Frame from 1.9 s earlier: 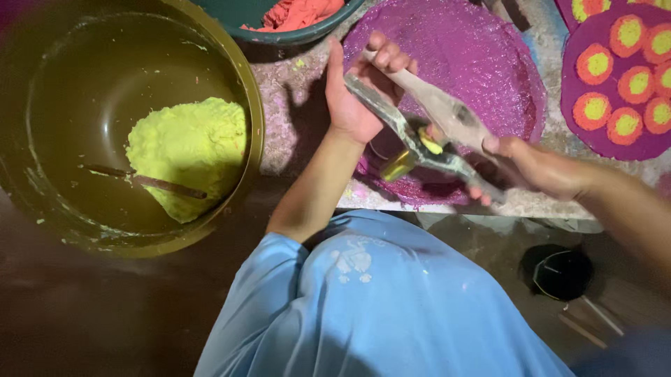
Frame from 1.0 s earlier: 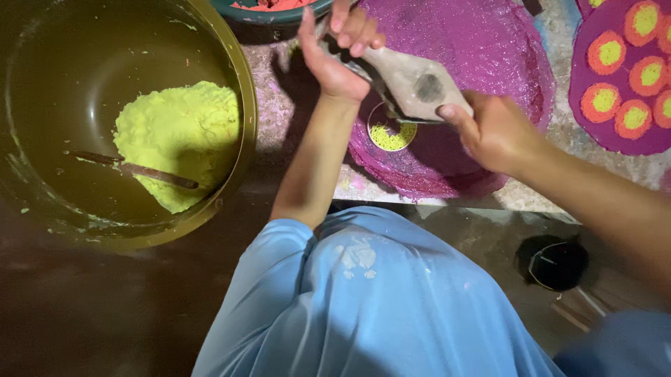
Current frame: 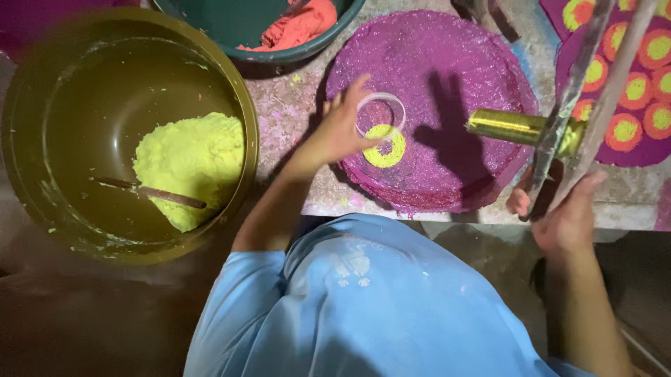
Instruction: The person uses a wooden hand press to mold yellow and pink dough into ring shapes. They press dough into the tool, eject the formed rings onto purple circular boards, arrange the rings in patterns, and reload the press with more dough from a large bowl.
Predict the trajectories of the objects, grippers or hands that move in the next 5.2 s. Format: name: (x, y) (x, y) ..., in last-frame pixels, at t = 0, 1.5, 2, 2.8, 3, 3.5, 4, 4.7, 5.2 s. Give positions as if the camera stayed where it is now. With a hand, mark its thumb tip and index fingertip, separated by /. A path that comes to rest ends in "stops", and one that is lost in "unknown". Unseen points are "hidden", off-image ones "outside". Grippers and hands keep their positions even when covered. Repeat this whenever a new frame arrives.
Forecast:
wooden hand press with brass barrel: (566, 136) (59, 178) (18, 166) (13, 170) outside (15, 129) outside (6, 114) (2, 140)
thin white plastic ring mold: (380, 116) hidden (409, 59) stops
thin brown spatula with yellow dough on it: (149, 192) (149, 192) (161, 187) outside (8, 94) (100, 49) outside outside outside
left hand: (381, 144)/(365, 72) (110, 209)/(131, 200) (62, 205)/(63, 193) (40, 218)/(56, 201) (45, 184)/(74, 163) (65, 172)/(38, 143) (57, 155)/outside (65, 148)/outside (35, 157)/outside
right hand: (610, 176)/(536, 181) (46, 100)/outside (127, 186)/(143, 172) (88, 94)/(8, 71) (97, 106)/(30, 80) (157, 51)/(145, 54) (112, 87)/(3, 53) (109, 78)/outside (47, 118)/outside

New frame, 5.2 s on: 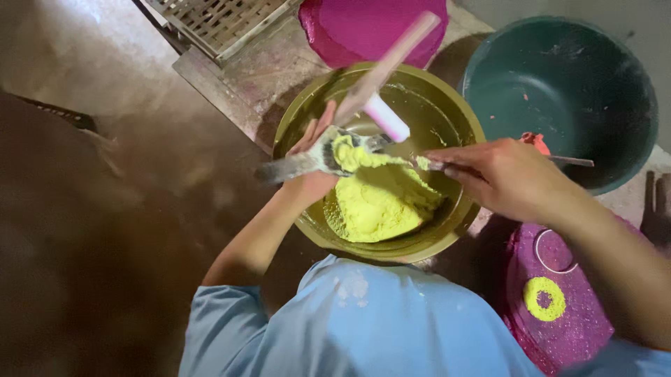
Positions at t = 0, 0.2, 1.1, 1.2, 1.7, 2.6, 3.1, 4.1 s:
wooden hand press with brass barrel: (349, 138) (367, 150) (325, 126) (321, 135) (277, 133) (291, 148) (366, 163) (352, 166)
thin brown spatula with yellow dough on it: (414, 162) (393, 162) (357, 172) (374, 170) (363, 188) (375, 211) (401, 166) (371, 181)
left hand: (351, 158)/(331, 103) (360, 163)/(361, 115) (332, 144)/(298, 95) (323, 140)/(294, 100) (294, 129)/(265, 100) (310, 150)/(277, 122) (368, 180)/(366, 142) (353, 181)/(346, 139)
right hand: (452, 178)/(426, 153) (414, 181)/(391, 153) (391, 192)/(381, 174) (397, 189)/(386, 172) (404, 207)/(374, 176) (393, 213)/(384, 206) (423, 176)/(414, 166) (375, 195)/(364, 176)

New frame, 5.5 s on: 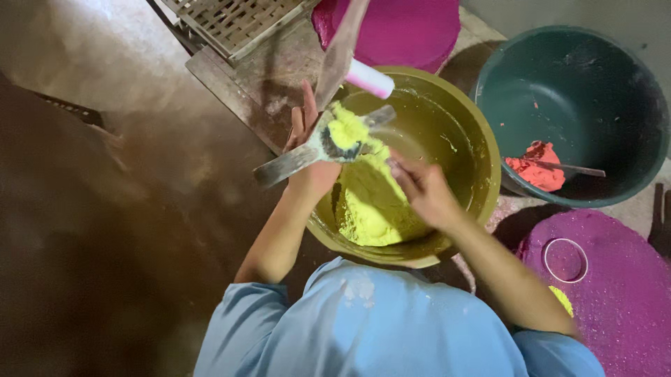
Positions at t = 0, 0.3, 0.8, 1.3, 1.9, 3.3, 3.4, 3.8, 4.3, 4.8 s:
wooden hand press with brass barrel: (338, 120) (300, 100) (551, 285) outside outside outside outside (651, 349) (644, 340) (636, 322)
thin brown spatula with yellow dough on it: (377, 152) (362, 203) (361, 229) stops
round purple mesh board: (603, 298) (603, 298) (603, 298) (603, 298) (602, 326) (661, 342) stops
left hand: (355, 144)/(316, 95) (321, 120)/(300, 93) (490, 295)/(507, 271) outside (570, 287)/(589, 243) (662, 297)/outside (657, 285)/outside (605, 252)/(634, 250) (598, 246)/(615, 249) (597, 218)/(618, 234)
right hand: (390, 170)/(384, 153) (383, 222)/(371, 206) outside outside outside outside outside outside outside (651, 361)/outside

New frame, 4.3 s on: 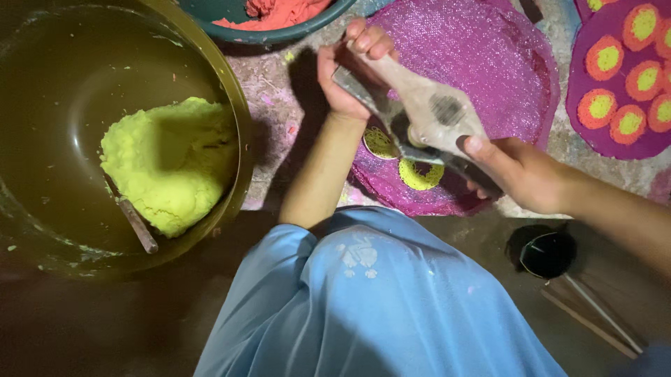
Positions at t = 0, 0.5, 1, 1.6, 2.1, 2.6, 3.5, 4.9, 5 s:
wooden hand press with brass barrel: (428, 120) (408, 110) (530, 108) (577, 146) (582, 144) (572, 154) (437, 118) (506, 90) (528, 98)
thin white plastic ring mold: (385, 136) (385, 136) (385, 136) (385, 136) (389, 108) (384, 105) hidden (384, 126) (384, 128)
round purple mesh board: (451, 105) (451, 105) (451, 105) (448, 114) (458, 120) (450, 120) stops
left hand: (335, 44)/(350, 35) (297, 11)/(324, 19) (401, 113)/(400, 51) (373, 80)/outside (376, 132)/(382, 121) (375, 129)/(378, 123) (305, 19)/(352, 34) (396, 112)/(390, 42) (383, 152)/(398, 74)
right hand: (467, 139)/(471, 182) (440, 138)/(448, 172) (595, 151)/(543, 163) (627, 221)/(519, 189) (623, 221)/(521, 190) (613, 221)/(514, 192) (478, 130)/(471, 167) (552, 113)/(519, 153) (582, 130)/(517, 147)

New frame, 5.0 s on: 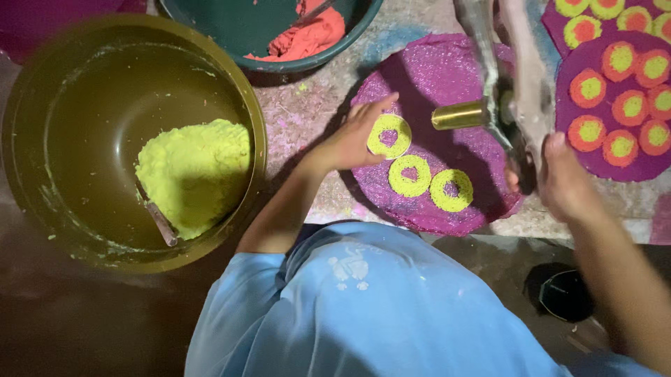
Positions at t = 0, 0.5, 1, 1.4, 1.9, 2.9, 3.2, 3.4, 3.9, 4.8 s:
wooden hand press with brass barrel: (514, 109) (564, 162) (561, 164) (526, 153) (421, 108) (423, 121) (525, 101) (552, 131) (553, 146) (132, 235)
thin white plastic ring mold: (388, 136) (409, 88) (395, 124) (395, 133) (395, 133) (395, 133) (395, 133) (394, 133) (448, 88) (430, 66)
left hand: (388, 159)/(398, 90) (411, 92)/(397, 19) (377, 154)/(393, 145) (387, 152)/(395, 123) (342, 23)/(359, 46) (359, 44)/(364, 65) (409, 138)/(410, 69) (388, 163)/(407, 99) (463, 154)/(514, 74) (93, 264)/(132, 211)
right hand: (562, 132)/(509, 154) (591, 210)/(522, 204) (585, 213)/(518, 202) (554, 194)/(495, 187) (457, 121)/(465, 158) (458, 131)/(462, 143) (556, 133)/(536, 164) (577, 172)/(523, 173) (545, 193)/(512, 201) (309, 215)/(293, 178)

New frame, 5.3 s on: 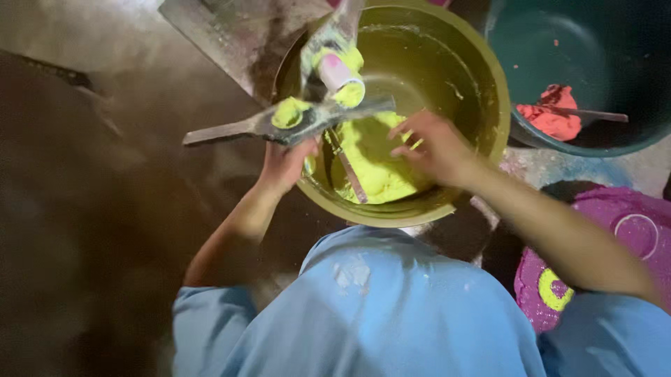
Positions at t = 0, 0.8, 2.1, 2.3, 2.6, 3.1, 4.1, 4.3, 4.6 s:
wooden hand press with brass barrel: (309, 99) (292, 107) (388, 125) (352, 103) (386, 130) (387, 127) (331, 80) (343, 80) (346, 82)
thin brown spatula with yellow dough on it: (348, 170) (393, 190) (408, 138) (455, 122) (412, 136) (403, 141) (422, 97) (381, 133) (414, 112)
left hand: (316, 140)/(318, 134) (309, 132)/(289, 104) (383, 142)/(392, 99) (360, 126)/(362, 103) (386, 151)/(399, 118) (376, 134)/(391, 98) (349, 91)/(336, 48) (358, 91)/(347, 64) (361, 93)/(355, 66)
right hand: (390, 153)/(386, 133) (421, 215)/(390, 184) (433, 166)/(429, 151) (517, 158)/(493, 141) (449, 163)/(440, 149) (429, 167)/(428, 153) (457, 135)/(447, 95) (391, 158)/(388, 121) (420, 138)/(416, 106)

